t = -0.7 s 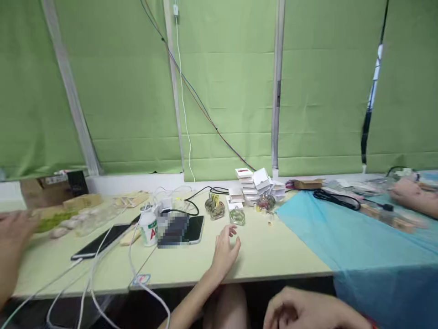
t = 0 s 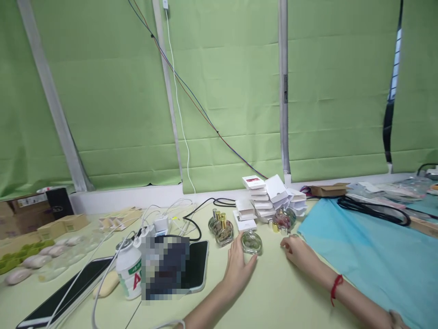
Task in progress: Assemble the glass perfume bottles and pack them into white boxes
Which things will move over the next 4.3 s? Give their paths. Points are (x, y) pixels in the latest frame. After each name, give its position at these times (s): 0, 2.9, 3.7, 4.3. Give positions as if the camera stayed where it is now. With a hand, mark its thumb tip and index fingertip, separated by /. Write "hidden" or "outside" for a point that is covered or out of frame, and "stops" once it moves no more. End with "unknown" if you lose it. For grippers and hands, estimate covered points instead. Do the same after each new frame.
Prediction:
left hand: (254, 255)/(244, 233) outside (256, 262)/(245, 240) (259, 254)/(256, 246)
right hand: (293, 251)/(282, 246) (262, 240)/(259, 216) (264, 231)/(262, 229) (287, 248)/(286, 251)

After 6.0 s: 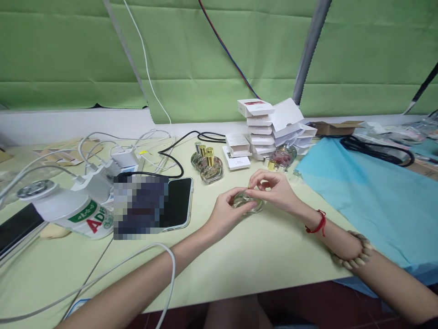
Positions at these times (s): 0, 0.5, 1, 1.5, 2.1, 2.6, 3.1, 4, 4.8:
small gold spray pump: (251, 188) (252, 188) (252, 187) (252, 187) (260, 180) (272, 174) (272, 174) hidden hidden
small silver spray pump: hidden hidden hidden hidden hidden hidden hidden (254, 176) (246, 188)
right hand: (247, 193)/(251, 190) (248, 195)/(245, 186) (251, 196)/(242, 179) (253, 196)/(243, 179) (264, 181)/(260, 183) (280, 176)/(277, 174) (282, 179)/(278, 177) (255, 173)/(252, 174) (248, 190)/(243, 184)

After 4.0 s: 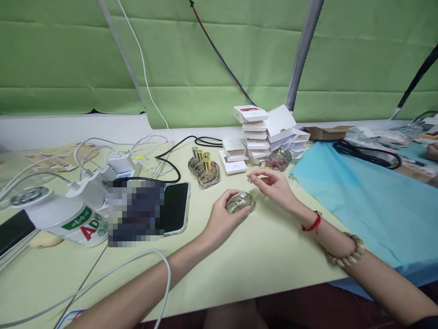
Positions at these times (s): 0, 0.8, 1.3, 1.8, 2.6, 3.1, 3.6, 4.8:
small silver spray pump: (250, 180) (242, 192) (242, 193) (243, 191) (243, 192) (243, 193) (240, 189) (241, 191)
left hand: (250, 206)/(245, 197) (251, 205)/(247, 196) (252, 206)/(248, 192) (252, 206)/(248, 197) (253, 208)/(249, 198) (252, 207)/(249, 197) (249, 204)/(243, 192) (235, 214)/(244, 195)
right hand: (251, 177)/(248, 178) (244, 194)/(239, 189) (245, 194)/(238, 191) (244, 196)/(239, 184) (243, 199)/(240, 186) (245, 197)/(240, 192) (251, 183)/(250, 173) (279, 177)/(269, 173)

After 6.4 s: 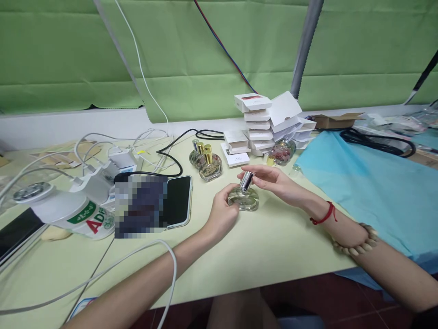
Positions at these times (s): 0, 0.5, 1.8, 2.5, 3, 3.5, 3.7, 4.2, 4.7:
clear round glass perfume bottle: (244, 198) (244, 198) (244, 198) (244, 198) (244, 198) (243, 197) (243, 197) (238, 189) (230, 181)
shiny silver perfume cap: (247, 180) (247, 179) (245, 186) (244, 185) (244, 186) (244, 187) (244, 187) (238, 176) (229, 169)
left hand: (240, 206)/(250, 192) (254, 200)/(253, 187) (258, 199)/(248, 198) (258, 198)/(254, 190) (258, 199)/(254, 190) (258, 197)/(255, 187) (256, 197)/(253, 188) (236, 193)/(234, 178) (225, 185)/(218, 179)
right hand: (254, 181)/(241, 170) (254, 180)/(243, 170) (251, 186)/(240, 180) (250, 187)/(245, 185) (248, 188)/(241, 185) (247, 192)/(243, 189) (246, 192)/(241, 188) (245, 184)/(235, 164) (245, 184)/(242, 176)

